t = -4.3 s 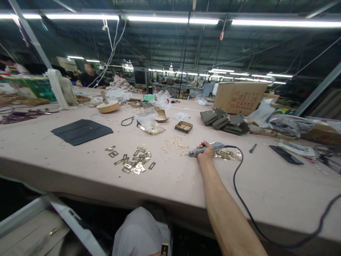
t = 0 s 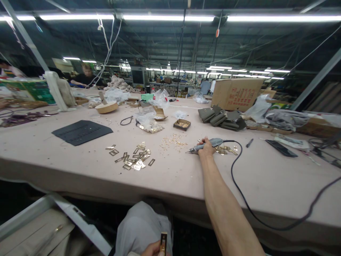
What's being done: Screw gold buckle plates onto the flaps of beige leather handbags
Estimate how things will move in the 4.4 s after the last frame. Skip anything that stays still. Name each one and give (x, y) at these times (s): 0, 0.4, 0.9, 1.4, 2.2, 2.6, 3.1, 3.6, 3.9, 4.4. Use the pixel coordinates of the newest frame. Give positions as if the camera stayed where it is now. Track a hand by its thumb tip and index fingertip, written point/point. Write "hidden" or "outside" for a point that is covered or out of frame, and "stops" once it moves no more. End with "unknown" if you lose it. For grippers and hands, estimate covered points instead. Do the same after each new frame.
gray corded electric screwdriver: (206, 146) (207, 145) (207, 146) (215, 153) outside outside outside (181, 255) outside outside
gold buckle plate: hidden hidden hidden (164, 239) (163, 252) outside outside outside outside outside
right hand: (206, 136)/(207, 140) (206, 136)/(207, 141) (207, 135)/(207, 141) (215, 144)/(215, 149) (179, 247)/(182, 240) outside/(171, 254) outside outside outside outside

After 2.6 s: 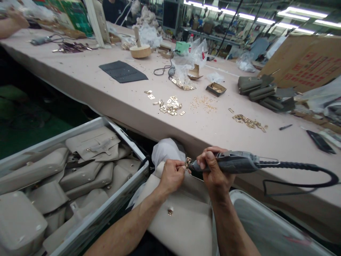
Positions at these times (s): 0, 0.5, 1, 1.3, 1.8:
gray corded electric screwdriver: (228, 163) (215, 158) (217, 154) (222, 154) (290, 182)
beige leather handbag: (178, 212) (179, 214) (179, 219) (178, 223) (178, 224)
left hand: (186, 168)/(192, 169) (188, 170)/(194, 170) (188, 173)/(188, 165) (188, 176)/(187, 164) (187, 171)/(189, 172)
right hand: (207, 154)/(210, 151) (193, 158)/(196, 155) (196, 153)/(198, 153) (203, 154)/(205, 152) (284, 174)/(276, 167)

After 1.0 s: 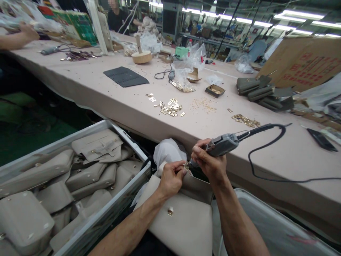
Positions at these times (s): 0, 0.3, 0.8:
gray corded electric screwdriver: (214, 149) (218, 148) (279, 171)
right hand: (195, 149)/(197, 149) (200, 149)/(202, 147) (273, 163)/(267, 158)

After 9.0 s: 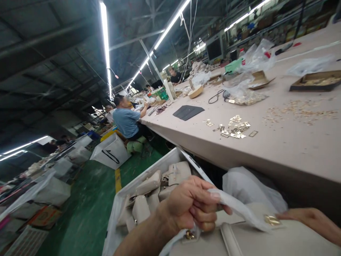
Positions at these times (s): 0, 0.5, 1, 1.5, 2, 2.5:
beige leather handbag: (256, 240) outside outside outside outside outside
white protective wrapping strip: (240, 208) (250, 192) (257, 182) (265, 183) (298, 204) (305, 207)
left hand: (222, 202)/(232, 212) (256, 209)/(248, 208) (262, 186)/(260, 189) (265, 168)/(266, 181) (312, 204)/(296, 200) (317, 212)/(304, 204)

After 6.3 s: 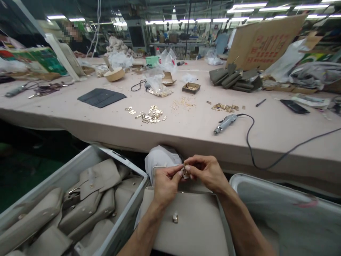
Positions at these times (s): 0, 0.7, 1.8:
right hand: (185, 168)/(184, 165) (181, 170)/(182, 168) (184, 168)/(189, 177)

